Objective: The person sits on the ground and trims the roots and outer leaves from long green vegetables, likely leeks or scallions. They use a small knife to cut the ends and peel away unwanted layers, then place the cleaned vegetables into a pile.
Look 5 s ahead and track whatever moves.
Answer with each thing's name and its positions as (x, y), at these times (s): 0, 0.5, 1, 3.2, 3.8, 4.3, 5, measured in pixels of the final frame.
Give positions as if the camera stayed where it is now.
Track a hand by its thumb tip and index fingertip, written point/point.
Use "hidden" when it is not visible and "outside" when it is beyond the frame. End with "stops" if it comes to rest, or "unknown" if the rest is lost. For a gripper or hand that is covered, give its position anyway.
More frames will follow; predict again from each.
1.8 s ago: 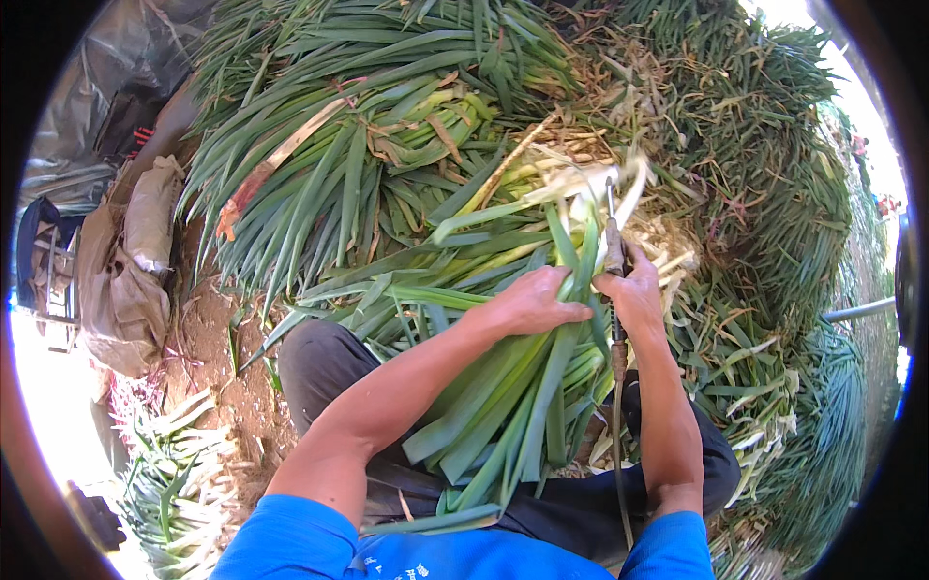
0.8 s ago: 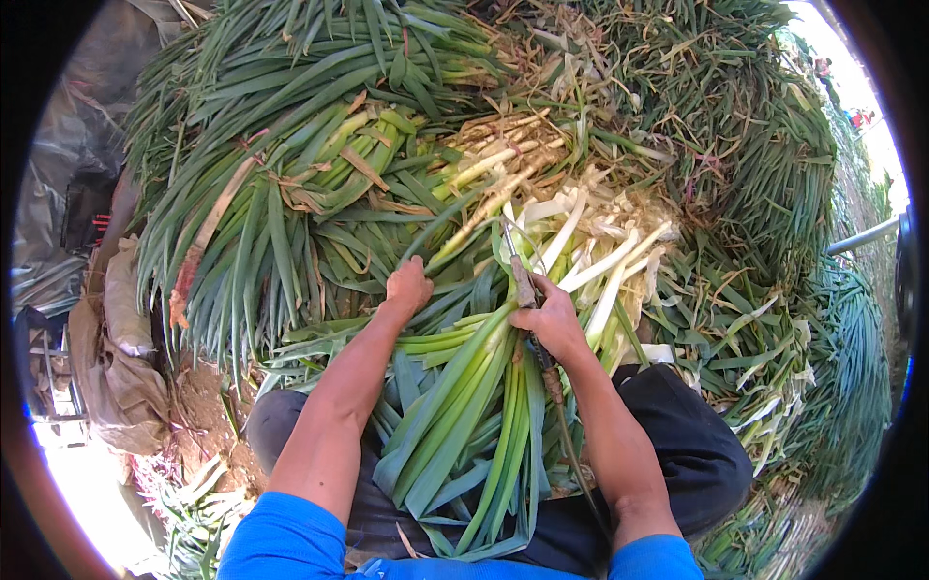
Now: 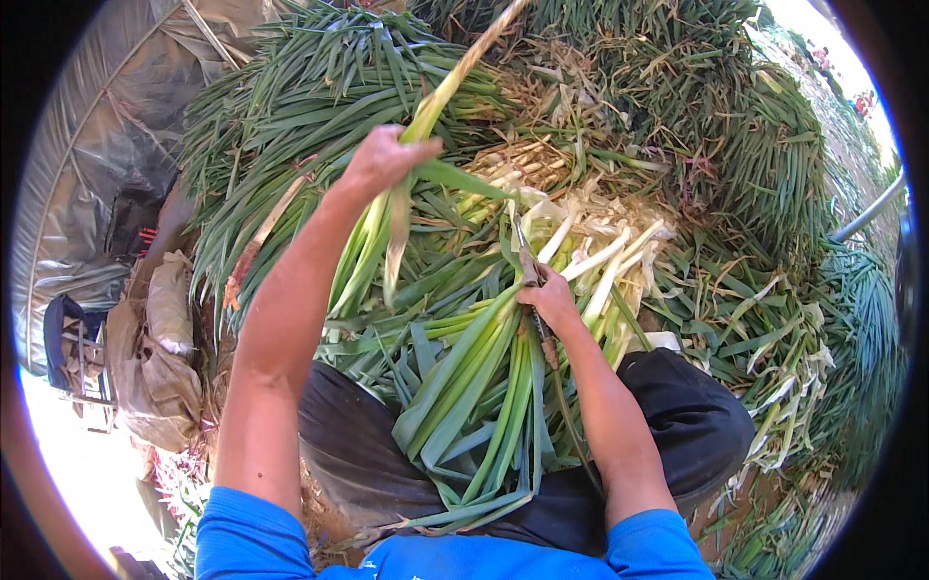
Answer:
metal air nozzle tool with hose: (528, 267) (530, 280) (491, 304) (651, 220) hidden hidden hidden
bunch of leeks: (411, 142) (457, 259) (440, 295) (446, 289) (453, 279) (443, 293) (443, 243)
left hand: (438, 150)/(415, 153) (470, 249)/(454, 248) (454, 284)/(454, 294) (461, 292)/(450, 279) (439, 283)/(429, 273) (440, 282)/(431, 275) (432, 216)/(429, 222)
right hand: (521, 295)/(526, 271) (520, 295)/(526, 263) (498, 332)/(499, 306) (657, 249)/(655, 232) (629, 506)/(640, 489) (609, 523)/(625, 513) (590, 542)/(601, 541)

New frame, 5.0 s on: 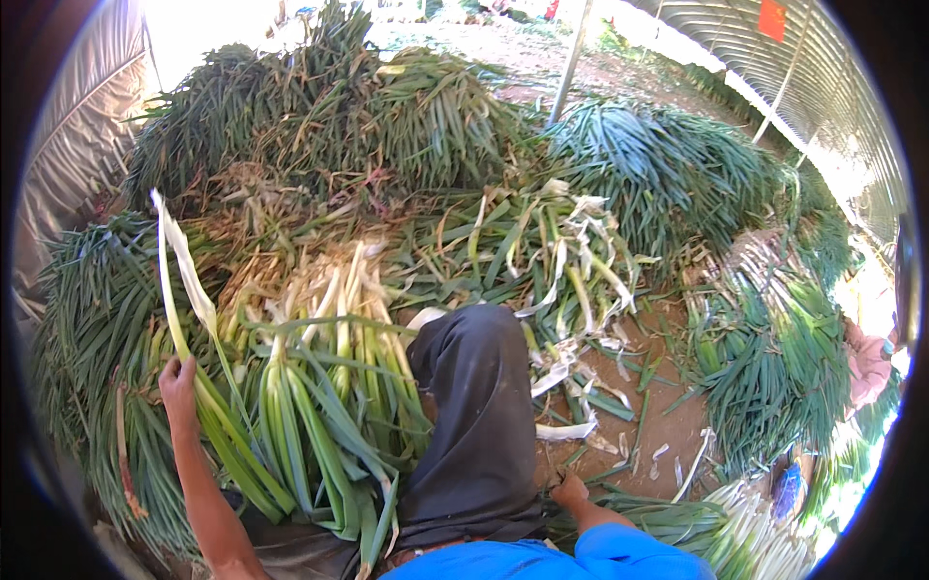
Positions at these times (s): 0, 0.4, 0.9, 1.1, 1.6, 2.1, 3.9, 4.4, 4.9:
bunch of leeks: (190, 370) (153, 292) (102, 275) (193, 311) (261, 364) (231, 301) (230, 412) (245, 401) (263, 410)
long leek with white stalk: hidden hidden hidden hidden hidden hidden (281, 374) (255, 345) (284, 316)
left hand: (187, 360)/(190, 366) (158, 296)/(159, 286) (123, 223)/(115, 215) (204, 302)/(191, 300) (278, 360)/(263, 355) (242, 301)/(243, 296) (217, 379)/(228, 389) (238, 381)/(245, 382) (257, 389)/(264, 395)
right hand: (553, 487)/(563, 477) (534, 447)/(541, 437) (474, 354)/(479, 347) (478, 334)/(482, 329) (504, 263)/(505, 254) (256, 277)/(258, 278) (261, 274)/(267, 278) (240, 337)/(241, 330) (264, 297)/(271, 286)

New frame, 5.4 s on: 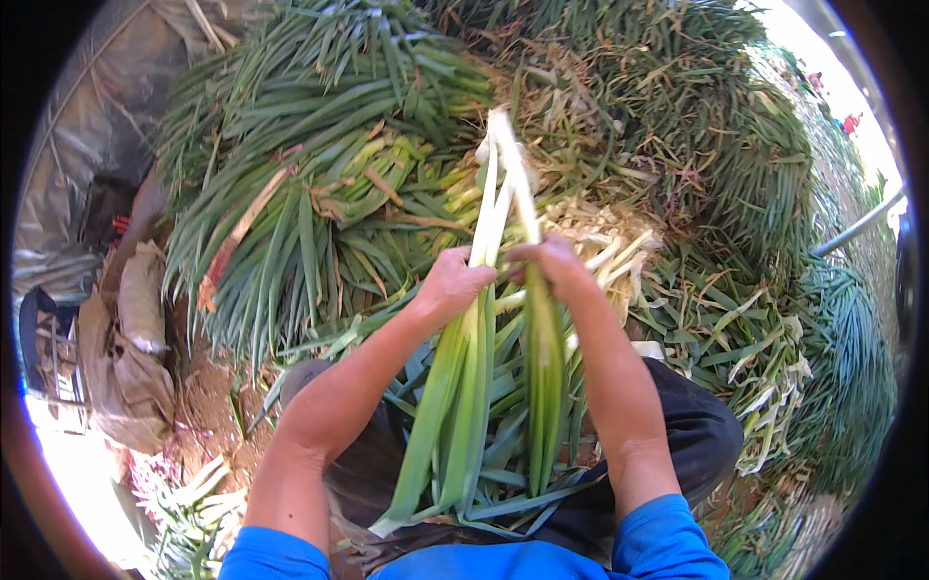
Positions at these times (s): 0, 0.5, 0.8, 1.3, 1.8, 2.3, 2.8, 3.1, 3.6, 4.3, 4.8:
bunch of leeks: (473, 297) (672, 203) (763, 197) (723, 254) (449, 106) (681, 282) (758, 295) (628, 255) (540, 344) (319, 532) hidden
left hand: (500, 274)/(499, 272) (692, 245)/(662, 186) (725, 240)/(747, 168) (601, 266)/(639, 216) (328, 172)/(343, 122) (516, 242)/(581, 202) (654, 145)/(715, 88) (568, 309)/(576, 330) (568, 391)/(561, 398) (292, 532)/(290, 479) unknown
right hand: (518, 249)/(521, 243) (716, 136)/(691, 115) (781, 172)/(767, 158) (849, 322)/(850, 278) (867, 326)/(865, 320) (768, 371)/(812, 302) (729, 387)/(721, 329) (602, 266)/(598, 264) (543, 305)/(543, 305) (368, 309)/(353, 276) (511, 271)/(506, 271)

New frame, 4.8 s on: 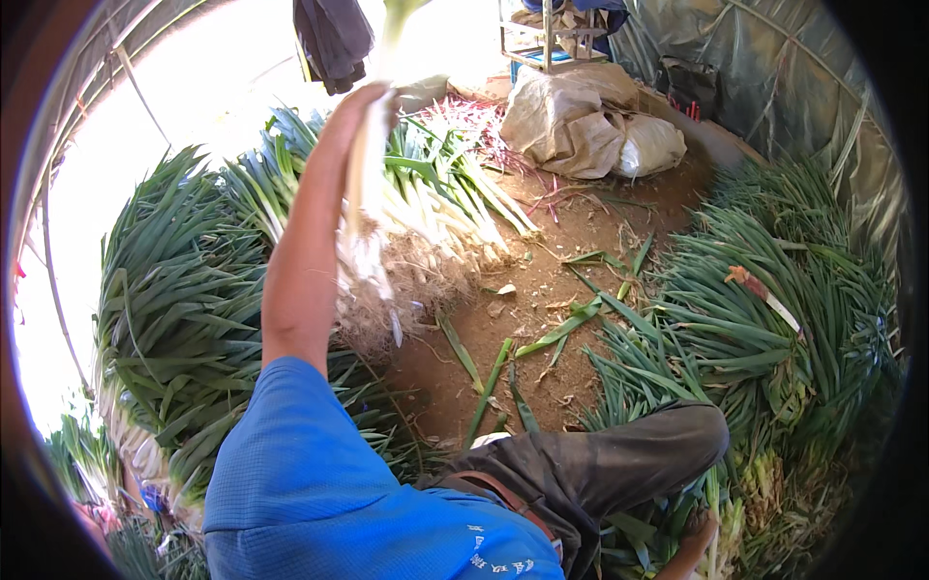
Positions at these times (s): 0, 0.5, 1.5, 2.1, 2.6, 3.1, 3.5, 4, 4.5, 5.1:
bunch of leeks: hidden hidden (688, 525) (764, 509) (815, 373) (798, 416) (767, 504) (759, 519) (730, 549) (741, 548)
left hand: (400, 93)/(405, 103) (459, 243)/(452, 231) (706, 499)/(710, 491) (777, 513)/(761, 506) (847, 364)/(836, 361) (796, 427)/(797, 413) (761, 510)/(760, 502) (757, 512)/(750, 514) (725, 501)/(720, 504) (727, 517)/(719, 523)
right hand: (715, 509)/(709, 505) (699, 512)/(695, 514) (677, 560)/(671, 562) (771, 503)/(776, 506) (705, 543)/(696, 543) (714, 534)/(709, 539) (763, 519)/(762, 521) outside/(776, 551) unknown

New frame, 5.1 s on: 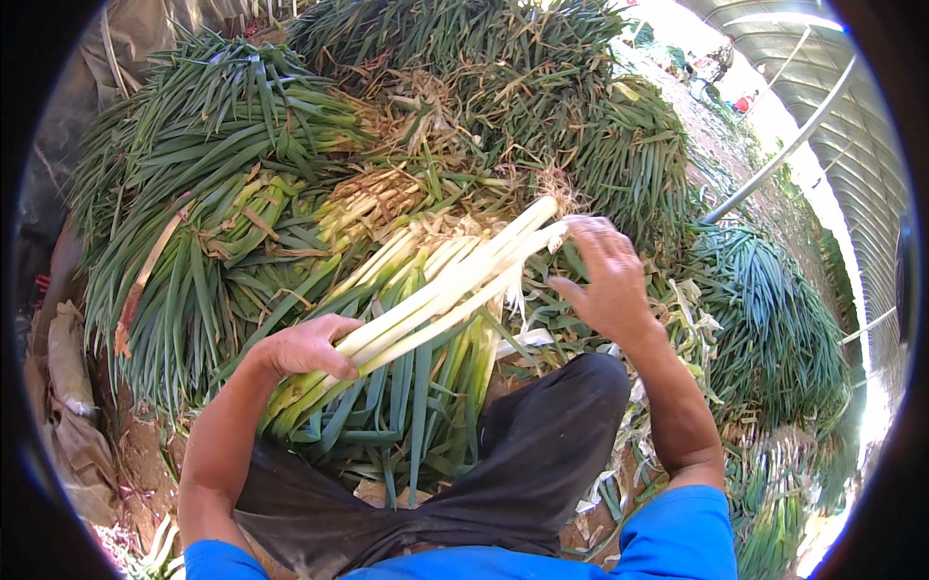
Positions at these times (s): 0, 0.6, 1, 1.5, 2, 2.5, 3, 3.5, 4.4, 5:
bunch of leeks: (414, 316) (423, 331) (446, 359) (441, 394) (498, 208) (416, 366) (413, 380) (410, 382) (376, 510) (258, 574)
left hand: (356, 378)/(376, 355) (349, 394)/(379, 367) (383, 406)/(395, 382) (389, 419)/(395, 382) (406, 338)/(407, 333) (407, 398)/(406, 395) (390, 434)/(397, 433) (421, 431)/(417, 433) (413, 533)/(406, 523) (239, 550)/(243, 524)
right hand: (578, 271)/(590, 224) (618, 267)/(614, 248) (651, 297)/(675, 243) (475, 393)/(458, 375) (490, 252)/(489, 235) (404, 354)/(395, 360) (411, 339)/(401, 341) (401, 361)/(402, 358) (424, 309)/(399, 317) (375, 306)/(366, 305)

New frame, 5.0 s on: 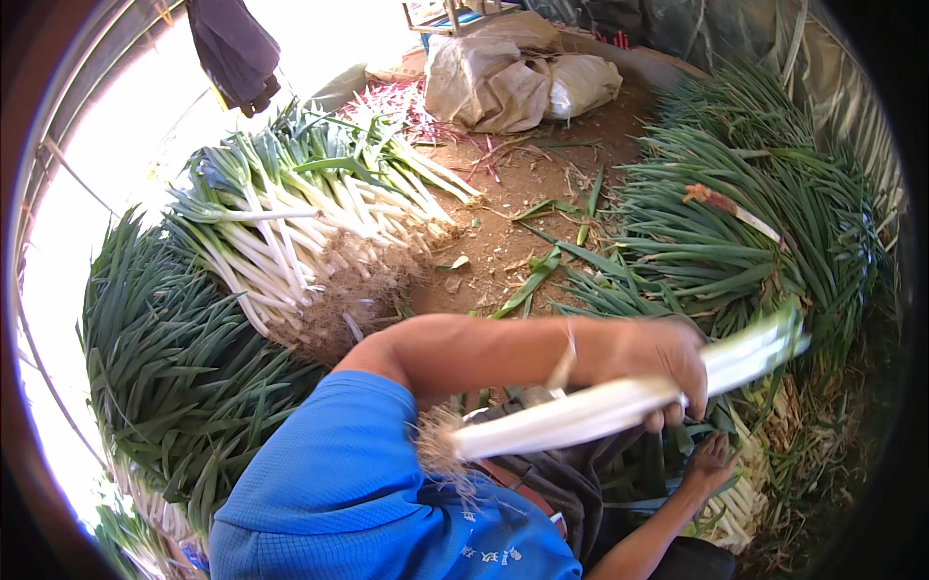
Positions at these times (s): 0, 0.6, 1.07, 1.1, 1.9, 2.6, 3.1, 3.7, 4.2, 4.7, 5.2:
bunch of leeks: (631, 399) (271, 152) (323, 176) (323, 176) hidden hidden hidden hidden hidden hidden hidden
leek with loose outer leaves: hidden hidden hidden hidden hidden hidden (737, 451) (731, 450) (792, 395) (877, 276) (827, 368)
left hand: (702, 407)/(705, 403) (281, 136)/(281, 143) (340, 219)/(331, 201) (339, 220)/(332, 203) (291, 251)/(295, 231) (743, 456)/(753, 446) (751, 455)/(749, 443) (732, 462)/(726, 443) (804, 404)/(798, 405) (883, 303)/(884, 290) (813, 376)/(818, 362)
right hand: (743, 449)/(734, 436) (723, 444)/(716, 435) (707, 462)/(705, 452) (706, 464)/(704, 455) (702, 452)/(701, 448) (706, 473)/(697, 485) (718, 475)/(716, 475) (705, 460)/(706, 456) (718, 548)/(711, 544) (738, 494)/(736, 493) (775, 492)/(772, 508)

